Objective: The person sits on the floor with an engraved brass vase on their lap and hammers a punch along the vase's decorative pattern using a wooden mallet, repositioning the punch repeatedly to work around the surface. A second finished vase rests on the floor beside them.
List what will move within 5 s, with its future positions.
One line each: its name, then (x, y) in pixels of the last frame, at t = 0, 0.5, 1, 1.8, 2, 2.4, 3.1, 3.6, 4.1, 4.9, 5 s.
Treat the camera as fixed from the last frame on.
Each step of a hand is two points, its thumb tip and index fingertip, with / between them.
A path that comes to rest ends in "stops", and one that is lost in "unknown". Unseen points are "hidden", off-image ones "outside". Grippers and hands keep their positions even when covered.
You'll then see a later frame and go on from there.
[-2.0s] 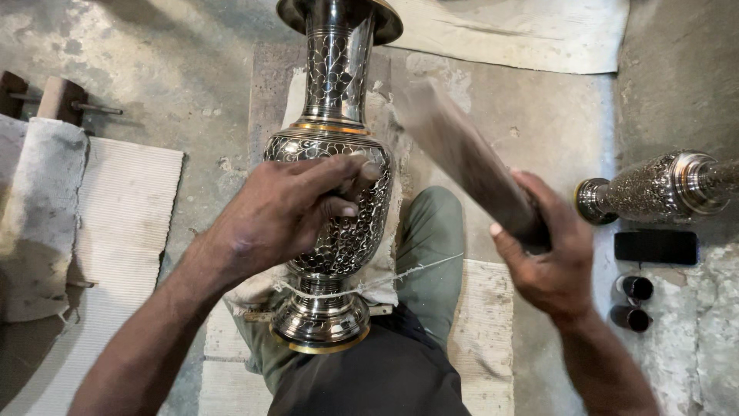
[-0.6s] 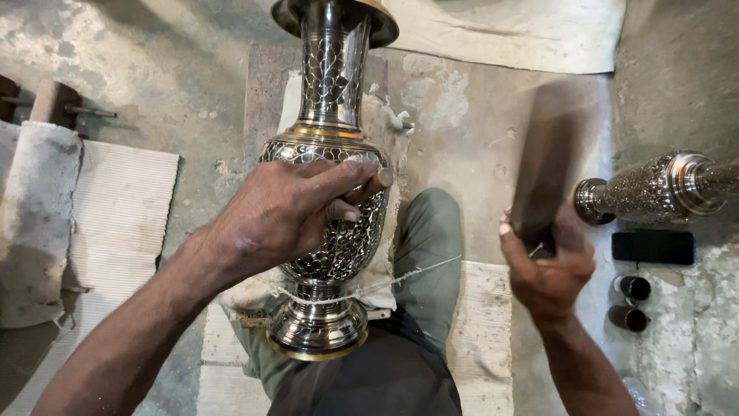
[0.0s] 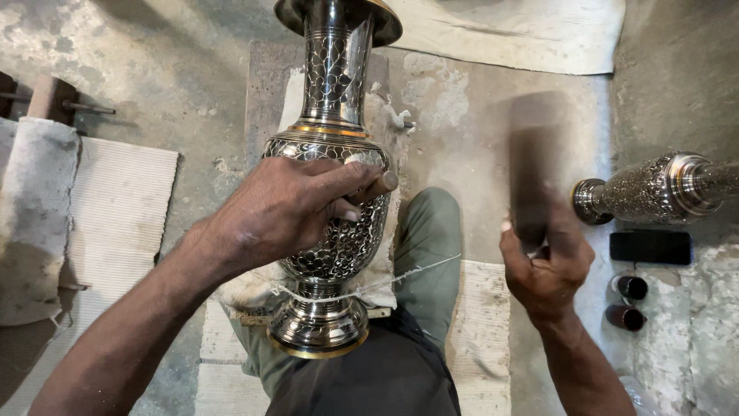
wooden mallet stick: (536, 176) (475, 194) (499, 196) (393, 158) (439, 154) (386, 162) (393, 176) (393, 167) (400, 168) (533, 102) (459, 162)
small engraving punch: (375, 188) (367, 189) (334, 203) (334, 204) (335, 205) (339, 205) (339, 210) (345, 206) (347, 202) (353, 187) (356, 187)
left hand: (335, 196)/(381, 180) (351, 206)/(364, 183) (342, 229)/(340, 193) (341, 228)/(336, 192) (341, 230)/(336, 201) (335, 228)/(339, 193) (339, 227)/(344, 193) (336, 217)/(348, 177) (325, 209)/(356, 175) (343, 209)/(358, 171) (350, 210)/(362, 178)
right hand: (519, 228)/(525, 198) (525, 224)/(540, 186) (514, 208)/(546, 189) (495, 196)/(508, 175) (489, 199)/(504, 192) (494, 200)/(505, 182) (489, 204)/(504, 189) (489, 202)/(502, 187) (489, 198)/(502, 187) (498, 198)/(513, 194) (495, 201)/(507, 195)

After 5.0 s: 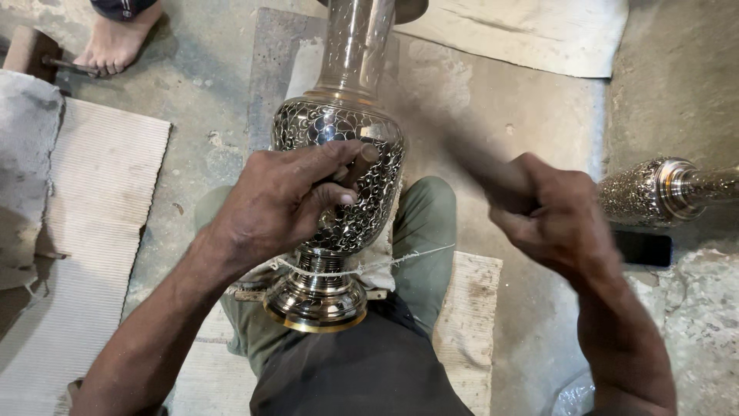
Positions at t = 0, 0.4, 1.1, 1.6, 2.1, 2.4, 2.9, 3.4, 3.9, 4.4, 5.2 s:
wooden mallet stick: (462, 150) (441, 121) (410, 145) (412, 150) (467, 100) (432, 158) (638, 151) (348, 216) (293, 194) (400, 169) (405, 175)
small engraving punch: (360, 165) (355, 168) (353, 172) (353, 172) (357, 161) (353, 173) (271, 201) (279, 211) (287, 220) (293, 228) (290, 230)
left hand: (353, 188)/(368, 157) (347, 194)/(361, 165) (350, 190)/(360, 165) (348, 188)/(359, 161) (352, 192)/(359, 147) (348, 198)/(362, 157) (316, 204)/(288, 187) (307, 228)/(309, 199) (323, 217)/(307, 196) stops
right hand: (495, 192)/(507, 186) (497, 187)/(515, 181) (497, 189)/(509, 172) (500, 197)/(512, 171) (508, 194)/(524, 182) (520, 199)/(531, 193) (504, 221)/(525, 188) (485, 191)/(499, 151) (499, 143)/(521, 118) (518, 138)/(539, 119) (543, 158)/(540, 118)

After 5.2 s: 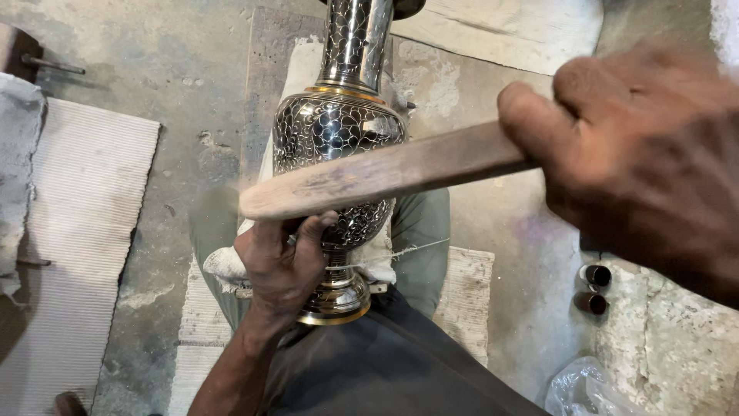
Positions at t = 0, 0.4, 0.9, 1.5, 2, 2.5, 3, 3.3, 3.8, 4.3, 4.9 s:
wooden mallet stick: (404, 169) (378, 179) (419, 200) (412, 188) (423, 183) (429, 169) (445, 215) (465, 214) (460, 198) (457, 208) (467, 201)
small engraving punch: (291, 226) (293, 229) (295, 233) (297, 237) (298, 236) (312, 213) (305, 216) (301, 217) (332, 229) (334, 228) (337, 225)
left hand: (320, 209)/(304, 191) (322, 219)/(311, 200) (314, 226)/(317, 195) (321, 223)/(316, 202) (324, 219)/(321, 196) (333, 221)/(327, 196) (346, 241)/(333, 215) (323, 224)/(323, 204) (321, 232)/(340, 207) (329, 229)/(345, 205) (311, 235)/(343, 198)
right hand: (537, 150)/(534, 111) (547, 159)/(544, 120) (571, 186)/(571, 147) (522, 172)/(537, 147) (536, 175)/(534, 146) (535, 178)/(540, 141) (559, 202)/(555, 165) (563, 205)/(567, 171) (517, 217)/(542, 185) (529, 213)/(552, 195) (524, 219)/(545, 196)

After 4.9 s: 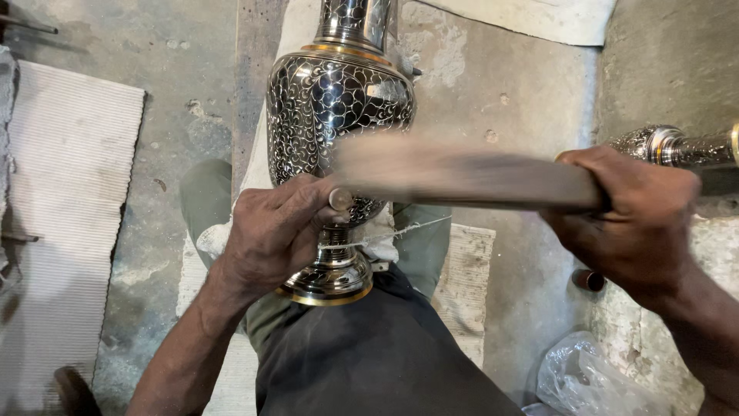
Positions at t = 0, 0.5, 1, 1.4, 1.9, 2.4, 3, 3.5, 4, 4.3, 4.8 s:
wooden mallet stick: (473, 177) (472, 186) (485, 186) (469, 204) (465, 207) (464, 234) (504, 192) (518, 207) (501, 216) (511, 225) (501, 217)
small engraving punch: (337, 201) (341, 202) (349, 198) (337, 207) (341, 211) (345, 216) (392, 160) (406, 179) (402, 183) (403, 184) (409, 189)
left hand: (309, 211)/(343, 173) (309, 216)/(349, 179) (313, 207)/(355, 175) (310, 214)/(354, 180) (307, 220)/(345, 192) (308, 220)/(351, 195) (366, 163)/(405, 158) (380, 183)/(417, 170) (371, 175)/(411, 174) (369, 179)/(415, 175) (389, 190)/(428, 181)
right hand: (533, 196)/(556, 172) (528, 200)/(547, 177) (533, 202)/(555, 179) (554, 191)/(567, 180) (551, 194)/(554, 178) (550, 199)/(549, 179) (481, 235)/(494, 230) (479, 238)/(491, 230) (471, 240)/(482, 228) stops

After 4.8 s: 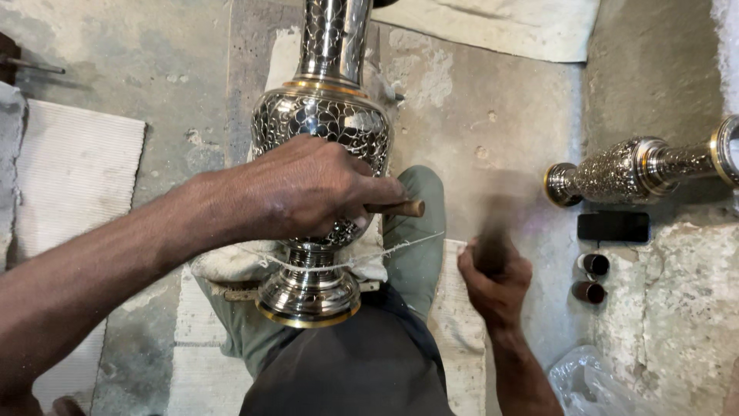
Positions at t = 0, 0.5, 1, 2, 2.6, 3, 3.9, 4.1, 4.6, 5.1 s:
wooden mallet stick: (494, 231) (464, 235) (473, 228) (476, 244) (466, 243) (477, 248) (498, 253) (506, 274) (494, 227) (449, 122)
small engraving punch: (396, 208) (400, 207) (406, 195) (398, 211) (399, 215) (401, 215) (412, 218) (413, 224) (371, 111) (286, 158)
left hand: (377, 210)/(414, 200) (372, 204)/(407, 195) (381, 200)/(415, 184) (372, 210)/(397, 202) (371, 209)/(408, 204) (373, 209)/(408, 201) (386, 201)/(412, 201) (383, 198)/(413, 205) (346, 150)/(381, 113) (315, 173)/(290, 144)
right hand: (463, 252)/(472, 244) (463, 258)/(474, 252) (467, 257)/(480, 258) (459, 254)/(469, 252) (459, 258)/(471, 252) (460, 260)/(473, 250) (457, 267)/(468, 261) (450, 270)/(463, 264) (446, 264)/(452, 259) (509, 184)/(517, 122)

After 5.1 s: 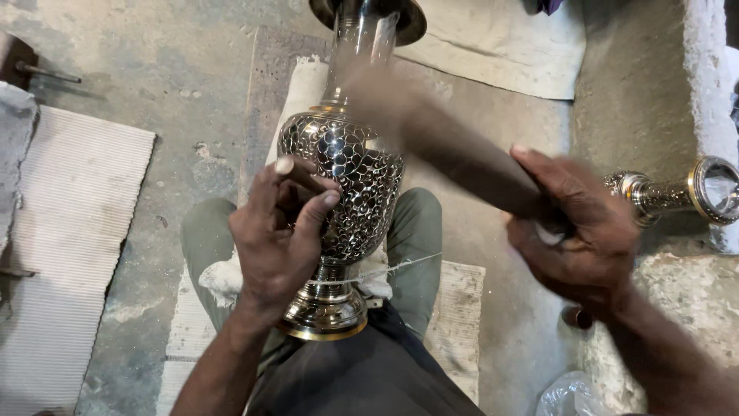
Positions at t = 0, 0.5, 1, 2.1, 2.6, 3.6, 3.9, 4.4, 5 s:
wooden mallet stick: (456, 150) (385, 144) (344, 121) (407, 133) (415, 142) (350, 57) (397, 110) (358, 82) (354, 101)
small engraving punch: (300, 176) (293, 206) (295, 187) (302, 190) (282, 205) (294, 164) (296, 164) (298, 160) (294, 165)
left hand: (327, 191)/(305, 163) (325, 195)/(306, 183) (322, 195)/(308, 177) (321, 193)/(311, 167) (321, 190)/(301, 170) (317, 177)/(301, 150) (317, 177)/(306, 152) (320, 178)/(312, 151) (321, 181)/(309, 162)
right hand: (510, 210)/(519, 154) (531, 132)/(464, 73) (532, 106)/(459, 68) (540, 113)/(468, 88) (558, 134)/(486, 91) (520, 125)/(461, 61) (513, 117)/(453, 62) (503, 112)/(449, 71) (497, 106)/(441, 78)

